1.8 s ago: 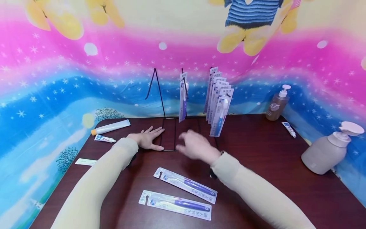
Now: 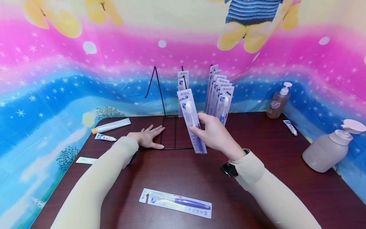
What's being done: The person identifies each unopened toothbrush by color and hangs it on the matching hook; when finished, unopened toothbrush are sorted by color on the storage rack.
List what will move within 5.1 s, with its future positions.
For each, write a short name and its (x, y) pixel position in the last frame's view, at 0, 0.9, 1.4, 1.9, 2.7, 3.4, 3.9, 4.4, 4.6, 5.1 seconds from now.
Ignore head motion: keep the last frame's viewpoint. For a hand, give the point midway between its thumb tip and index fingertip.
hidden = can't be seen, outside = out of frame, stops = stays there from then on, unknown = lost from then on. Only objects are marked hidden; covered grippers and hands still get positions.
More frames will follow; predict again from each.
purple toothbrush in blister pack: (192, 122) (190, 109) (187, 100) (185, 100) (189, 98) (189, 98) (189, 98) (189, 98) (189, 98) hidden
purple toothbrush in blister pack: (176, 202) (176, 202) (176, 202) (176, 202) (176, 202) (180, 197) (181, 167) (194, 122) (194, 121) (190, 114)
right hand: (187, 123) (184, 109) (183, 103) (182, 104) (175, 182) (182, 195) (186, 174) (194, 132) (193, 130) (187, 120)

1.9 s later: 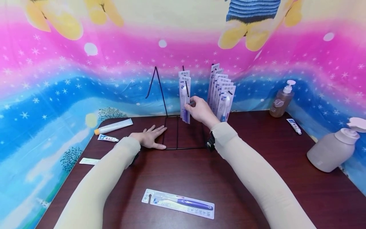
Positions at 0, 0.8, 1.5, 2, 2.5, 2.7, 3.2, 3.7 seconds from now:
purple toothbrush in blister pack: (178, 204) (178, 204) (182, 198) (183, 167) (196, 122) (196, 121) (192, 114) hidden
right hand: (183, 104) (177, 183) (184, 195) (187, 174) (195, 132) (194, 130) (188, 120) unknown

